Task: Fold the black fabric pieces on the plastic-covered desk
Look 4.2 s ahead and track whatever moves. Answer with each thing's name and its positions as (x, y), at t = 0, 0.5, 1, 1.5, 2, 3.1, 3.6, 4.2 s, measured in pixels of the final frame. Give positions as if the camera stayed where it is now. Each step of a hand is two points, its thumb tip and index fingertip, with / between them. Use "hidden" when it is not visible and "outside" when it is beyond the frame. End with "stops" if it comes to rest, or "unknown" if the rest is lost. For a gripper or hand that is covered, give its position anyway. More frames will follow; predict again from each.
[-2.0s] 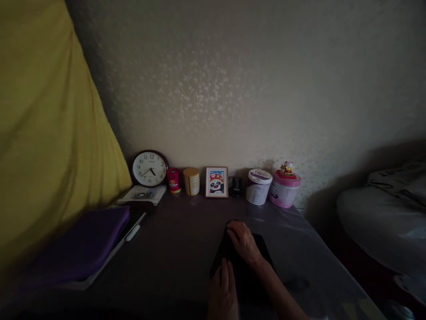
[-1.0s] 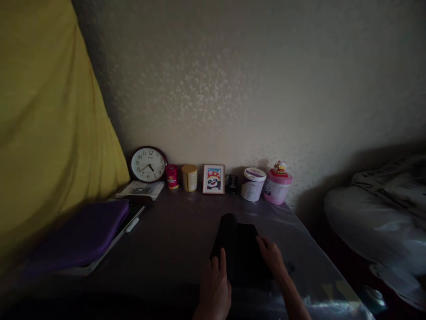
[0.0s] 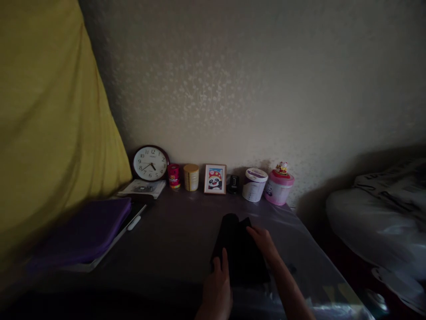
left hand: (219, 289)/(225, 250) (218, 286)/(224, 258) (225, 280)/(224, 262) (229, 278)/(229, 257) (224, 289)/(228, 256) (218, 286)/(227, 253) stops
right hand: (247, 227)/(247, 235) (226, 222)/(225, 222) (220, 227)/(218, 233) (217, 242)/(213, 247) (225, 226)/(220, 225) (261, 236)/(257, 237) (252, 235)/(250, 236) (235, 221)/(233, 222)

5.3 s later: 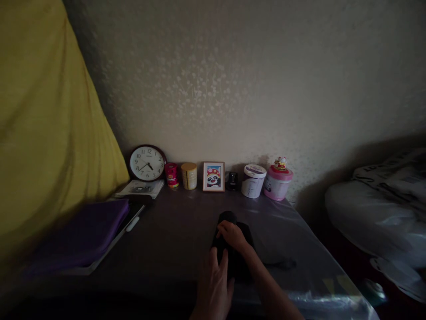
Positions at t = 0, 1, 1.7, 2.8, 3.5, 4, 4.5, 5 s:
black folding umbrella: (233, 252) (232, 249) (234, 248) (232, 247) (228, 249) (226, 251) (226, 245) (226, 247)
left hand: (227, 278)/(226, 251) (218, 286)/(226, 250) (218, 287)/(226, 249) (219, 283)/(222, 246) (216, 282)/(220, 255) (216, 278)/(213, 256) (217, 276)/(221, 246) (211, 279)/(218, 245)
right hand: (220, 226)/(217, 231) (227, 213)/(222, 213) (252, 222)/(250, 219) (237, 223)/(236, 222) (221, 222)/(223, 217) (217, 224)/(214, 226) (215, 235)/(209, 236) (222, 215)/(218, 214)

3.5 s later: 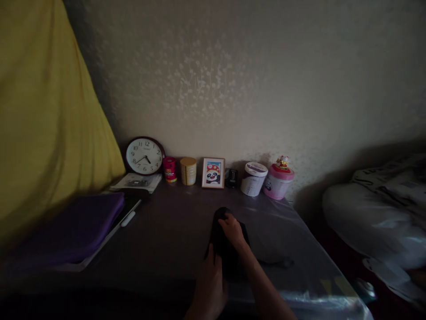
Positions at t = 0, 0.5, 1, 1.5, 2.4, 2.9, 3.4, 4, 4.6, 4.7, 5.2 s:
black folding umbrella: (227, 248) (226, 250) (226, 244) (225, 246) (248, 240) (241, 244) (237, 248) (237, 249) (234, 248) (233, 248) (231, 250)
left hand: (215, 281)/(219, 254) (215, 277)/(212, 254) (216, 275)/(221, 245) (210, 278)/(218, 244) (224, 270)/(214, 227) (224, 266)/(209, 237) (221, 276)/(217, 242) (221, 278)/(218, 243) unknown
right hand: (221, 220)/(223, 215) (217, 222)/(214, 223) (216, 234)/(209, 235) (222, 213)/(217, 211) unknown

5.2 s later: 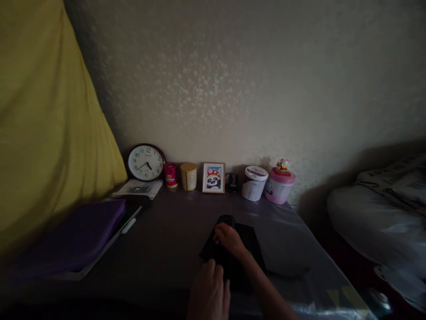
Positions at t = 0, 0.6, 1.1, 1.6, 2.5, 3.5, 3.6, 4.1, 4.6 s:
left hand: (224, 282)/(224, 273) (224, 278)/(226, 266) (223, 280)/(222, 255) (223, 280)/(221, 253) (214, 294)/(216, 256) (223, 282)/(223, 258) (224, 283)/(225, 258) (222, 281)/(223, 264) (221, 281)/(219, 264)
right hand: (217, 230)/(213, 231) (222, 249)/(215, 248) (223, 220)/(218, 222) (260, 233)/(256, 231) (234, 232)/(233, 234) (216, 236)/(213, 244) (215, 238)/(213, 248) (217, 248)/(210, 251) (220, 229)/(215, 231)

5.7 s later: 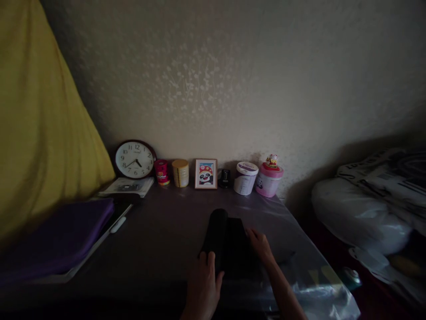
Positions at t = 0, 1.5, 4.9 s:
black folding umbrella: (222, 245) (218, 247) (230, 236)
left hand: (216, 269)/(212, 253) (210, 276)/(214, 251) unknown
right hand: (248, 229)/(245, 235) (210, 227)/(209, 224) (236, 236)/(237, 224)

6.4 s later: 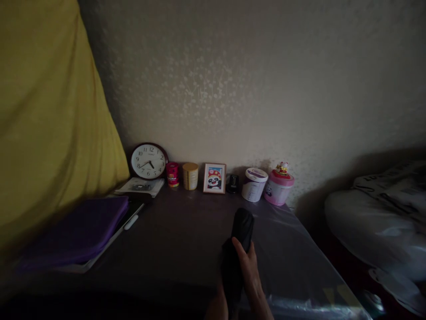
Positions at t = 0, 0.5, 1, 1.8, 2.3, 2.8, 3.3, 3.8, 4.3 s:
black folding umbrella: (236, 253) (236, 256) (236, 257) (233, 256) (227, 257) stops
left hand: (239, 310)/(226, 273) (235, 315)/(222, 266) (234, 312)/(222, 266) (234, 290)/(223, 254) (219, 280)/(215, 246) (219, 283)/(223, 250) (217, 283)/(224, 255) (219, 281)/(222, 251) (212, 290)/(212, 254)
right hand: (235, 237)/(240, 235) (234, 239)/(238, 237) (234, 240)/(237, 239) (234, 242)/(234, 240) (227, 244)/(231, 233) (233, 246)/(231, 247) (225, 240)/(223, 247) (222, 238)/(220, 243) (239, 235)/(235, 232)

